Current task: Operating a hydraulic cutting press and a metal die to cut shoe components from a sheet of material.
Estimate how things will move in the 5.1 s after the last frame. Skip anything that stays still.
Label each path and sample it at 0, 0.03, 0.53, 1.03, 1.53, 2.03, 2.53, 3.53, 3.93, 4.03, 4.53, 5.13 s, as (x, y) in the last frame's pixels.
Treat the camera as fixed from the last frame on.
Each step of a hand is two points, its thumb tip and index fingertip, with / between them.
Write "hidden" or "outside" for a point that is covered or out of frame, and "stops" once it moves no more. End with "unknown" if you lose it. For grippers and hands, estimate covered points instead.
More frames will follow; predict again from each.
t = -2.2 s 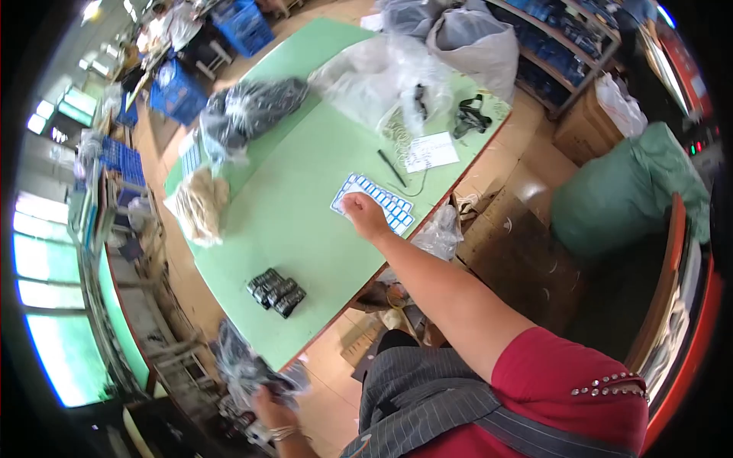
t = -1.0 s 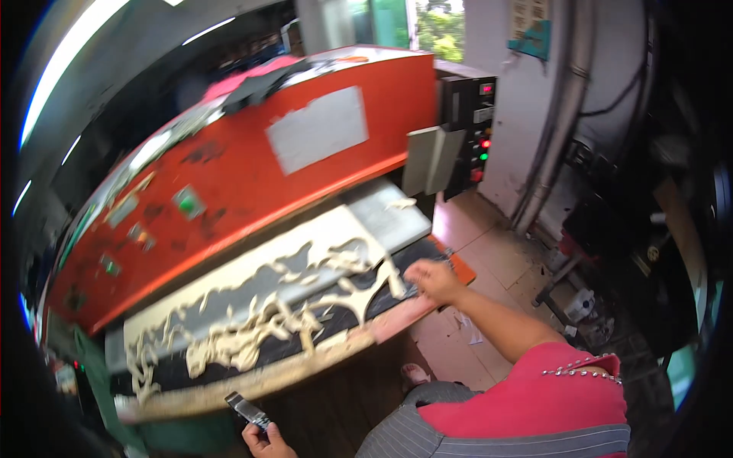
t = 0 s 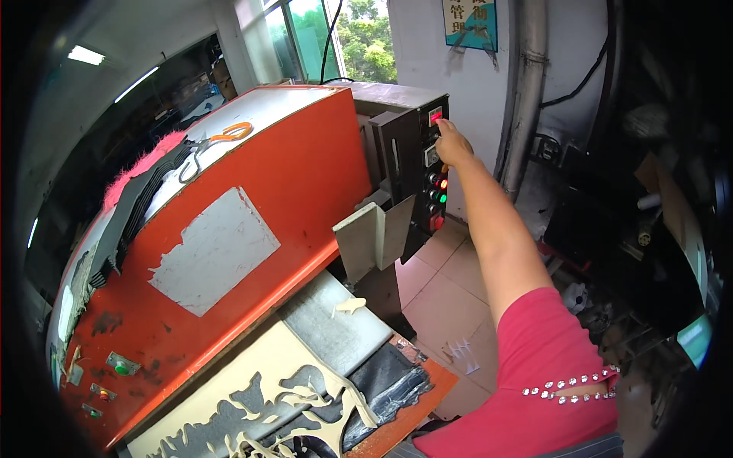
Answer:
dark metal cutting die: hidden hidden outside (289, 455) outside hidden outside outside outside outside (288, 354) (287, 353)
white flat pattern piece: hidden hidden (69, 302) (69, 302) (70, 298) (64, 310) outside (105, 385) (80, 305) stops
left hand: outside outside outside (283, 456)/(279, 447) unknown
right hand: (441, 140)/(440, 118) (444, 139)/(441, 119) (427, 117)/(421, 99) (78, 326)/(55, 296) (66, 323)/(69, 280) (66, 321)/(60, 303) outside (76, 305)/(71, 297) outside outside (304, 357)/(296, 339) (310, 358)/(299, 341)

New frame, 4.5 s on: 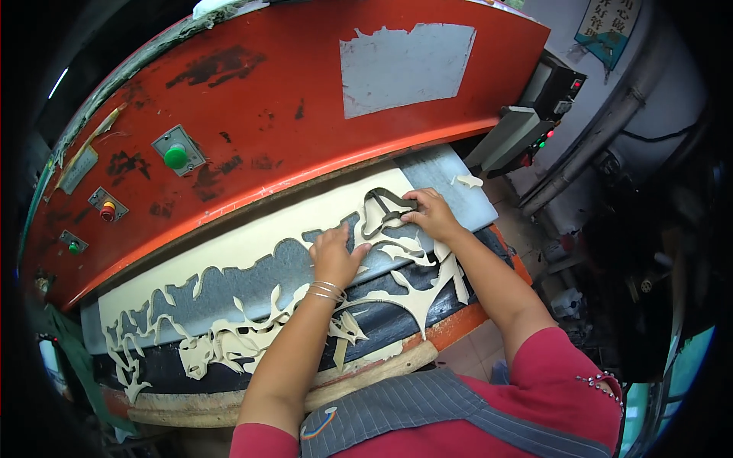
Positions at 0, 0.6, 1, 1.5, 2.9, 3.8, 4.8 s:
dark metal cutting die: (387, 211) (386, 209) hidden hidden (368, 229) (418, 209) hidden
large cream material sheet: (252, 238) (252, 238) (252, 238) (252, 238) (252, 238) (252, 238) (213, 244)
sliding press tray with grey cutting board: (281, 295) (281, 295) (281, 295) (281, 295) (273, 300) (205, 310) (205, 310)
left hand: (365, 248)/(348, 227) (361, 241)/(354, 228) (174, 285)/(156, 281) (111, 321)/(103, 309) (271, 391)/(270, 395) (282, 397)/(275, 394) (122, 304)/(121, 319)
right hand: (406, 219)/(405, 197) (407, 223)/(403, 201) (362, 258)/(363, 228) (219, 271)/(224, 251) (386, 230)/(364, 227) (400, 230)/(405, 204) (399, 178)/(425, 182)

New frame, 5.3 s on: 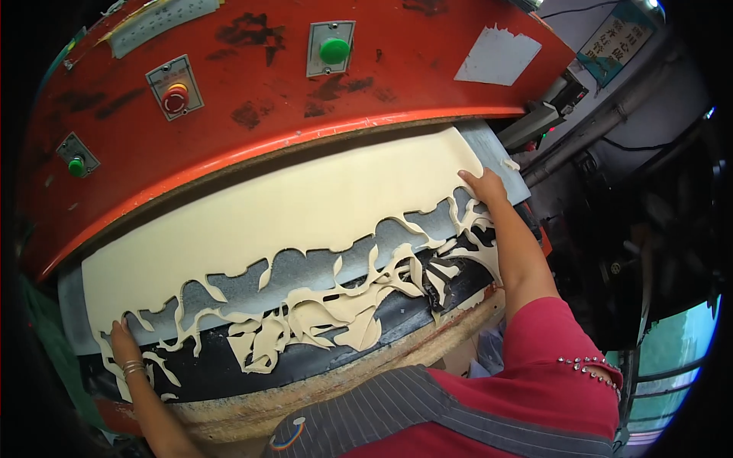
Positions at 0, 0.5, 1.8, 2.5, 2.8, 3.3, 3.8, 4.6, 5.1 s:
dark metal cutting die: hidden hidden (248, 399) (125, 408) (113, 401) (107, 314) (108, 316) (85, 305) (92, 304)
large cream material sheet: (286, 215) (291, 223) (199, 256) stops
cream cut shoe piece: hidden hidden hidden (132, 385) (120, 376) (103, 370) stops
left hand: (122, 319)/(120, 328) (127, 338)/(126, 349) (250, 381)/(263, 354) (124, 400)/(127, 381) (103, 380)/(111, 372) (89, 356)/(85, 354) (111, 324)/(109, 314) (113, 276)/(119, 271) (125, 303)/(130, 311)
right hand: (461, 174)/(482, 176) (471, 179)/(491, 180) (287, 398)/(268, 358) (136, 396)/(129, 379) (118, 386)/(116, 381) (110, 301)/(109, 290) (133, 330)/(125, 310) (220, 172)/(250, 114) (387, 68)/(436, 60)

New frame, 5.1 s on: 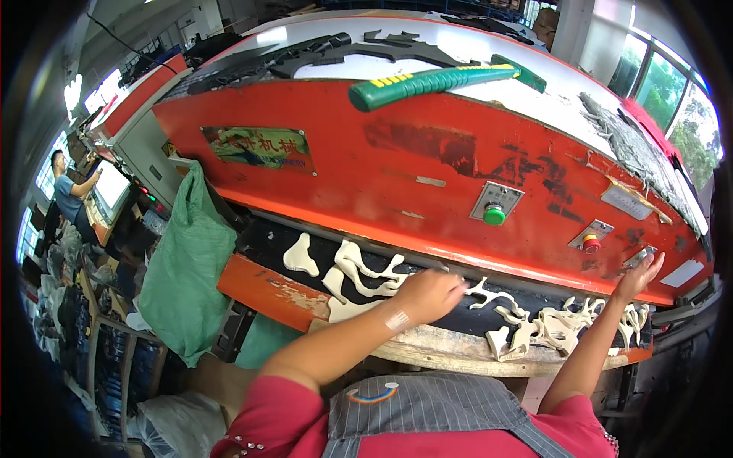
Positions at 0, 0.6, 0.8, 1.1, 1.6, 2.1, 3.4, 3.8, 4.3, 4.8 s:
dark metal cutting die: (371, 254) (373, 254) (374, 255) (362, 265) (375, 316) (371, 364) (418, 268) (416, 268) hidden hidden
sliding press tray with grey cutting board: (441, 286) (461, 283) (456, 294) (438, 310) (438, 310) (438, 310) (438, 310) (438, 309) (443, 300) (443, 300)
cream cut shoe piece: hidden hidden hidden hidden (392, 325) (365, 332) (285, 297) stops
left hand: (463, 288)/(451, 293) (390, 336)/(386, 333) (383, 359)/(381, 350) (361, 298)/(356, 282) (360, 336)/(381, 320) (363, 366)/(373, 351) (390, 284)/(384, 276) (387, 282)/(379, 268) (517, 249)/(494, 257) (387, 371)/(380, 370)
right hand: (652, 255)/(662, 252) (352, 284)/(359, 256) (371, 275)/(381, 247) (363, 285)/(377, 256) (377, 336)/(392, 315) (370, 353)/(367, 341) (438, 291)/(443, 270) (438, 293)/(447, 269) (655, 245)/(668, 248) (590, 270)/(599, 256)

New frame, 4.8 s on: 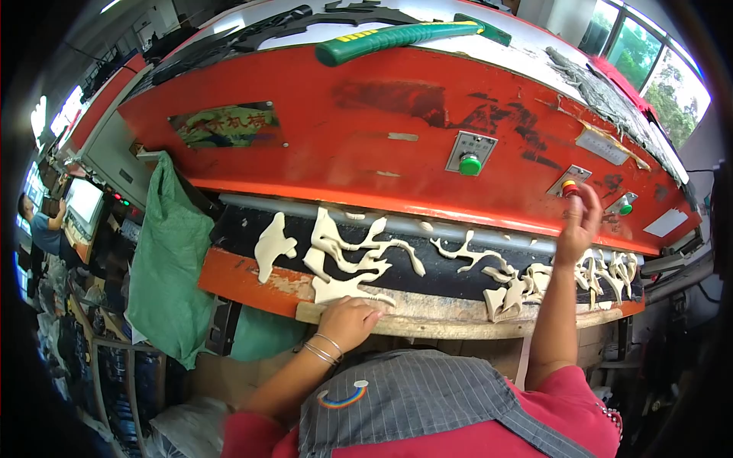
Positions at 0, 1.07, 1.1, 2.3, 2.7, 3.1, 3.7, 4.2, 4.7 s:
dark metal cutting die: hidden (383, 221) (383, 221) (381, 327) (434, 221) (429, 217) (428, 220) hidden hidden
sliding press tray with grey cutting board: (418, 235) (418, 235) (418, 235) (418, 235) (418, 235) (418, 235) (430, 256) (447, 265) (447, 265)
cream cut shoe piece: hidden hidden hidden (368, 306) (263, 266) stops
left hand: (381, 314)/(374, 314) (371, 269)/(364, 241) (371, 268)/(365, 241) (362, 313)/(372, 300) (265, 248)/(251, 235) (402, 236)/(403, 225) (401, 230)/(400, 221) (470, 187)/(454, 201) (464, 221)/(446, 227)
right hand: (573, 199)/(582, 186) (407, 231)/(388, 210) (407, 230)/(388, 207) (380, 319)/(374, 307) (434, 219)/(435, 209) (426, 235)/(445, 202) (438, 238)/(458, 210) (616, 189)/(631, 194) (607, 216)/(614, 207)

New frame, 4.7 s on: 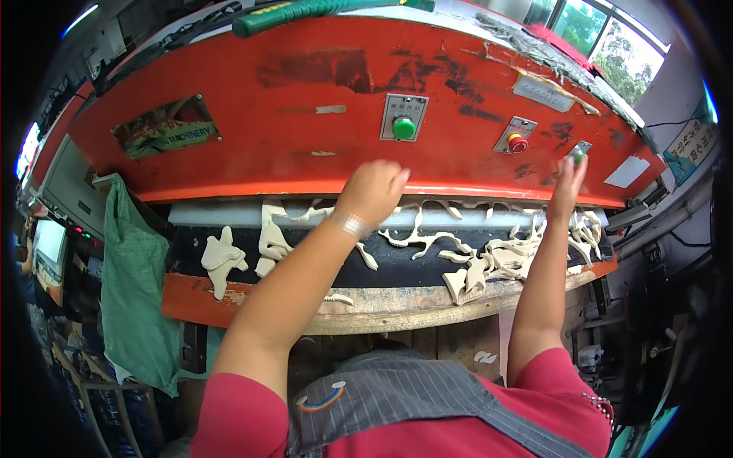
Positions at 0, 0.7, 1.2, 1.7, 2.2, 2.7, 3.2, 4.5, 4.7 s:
dark metal cutting die: hidden hidden (380, 200) (381, 303) (423, 203) (424, 192) (419, 194) hidden hidden
sliding press tray with grey cutting board: (401, 229) (399, 221) (404, 249) (404, 249) (404, 249) (404, 249) (404, 249) (421, 255) (424, 247)
cream cut shoe piece: hidden hidden hidden (366, 298) (319, 276) (311, 271) stops
left hand: (406, 178)/(391, 189) (350, 307)/(342, 309) (370, 271)/(364, 248) (383, 319)/(388, 287) (312, 262)/(295, 260) (399, 214)/(388, 204) (395, 215)/(388, 209) (423, 311)/(415, 315) (425, 314)/(414, 318)
right hand: (567, 162)/(575, 156) (389, 323)/(386, 308) (387, 229)/(386, 185) (391, 293)/(375, 269) (432, 197)/(435, 199) (445, 203)/(441, 182) (445, 209)/(440, 188) (440, 335)/(437, 314) (444, 333)/(436, 315)

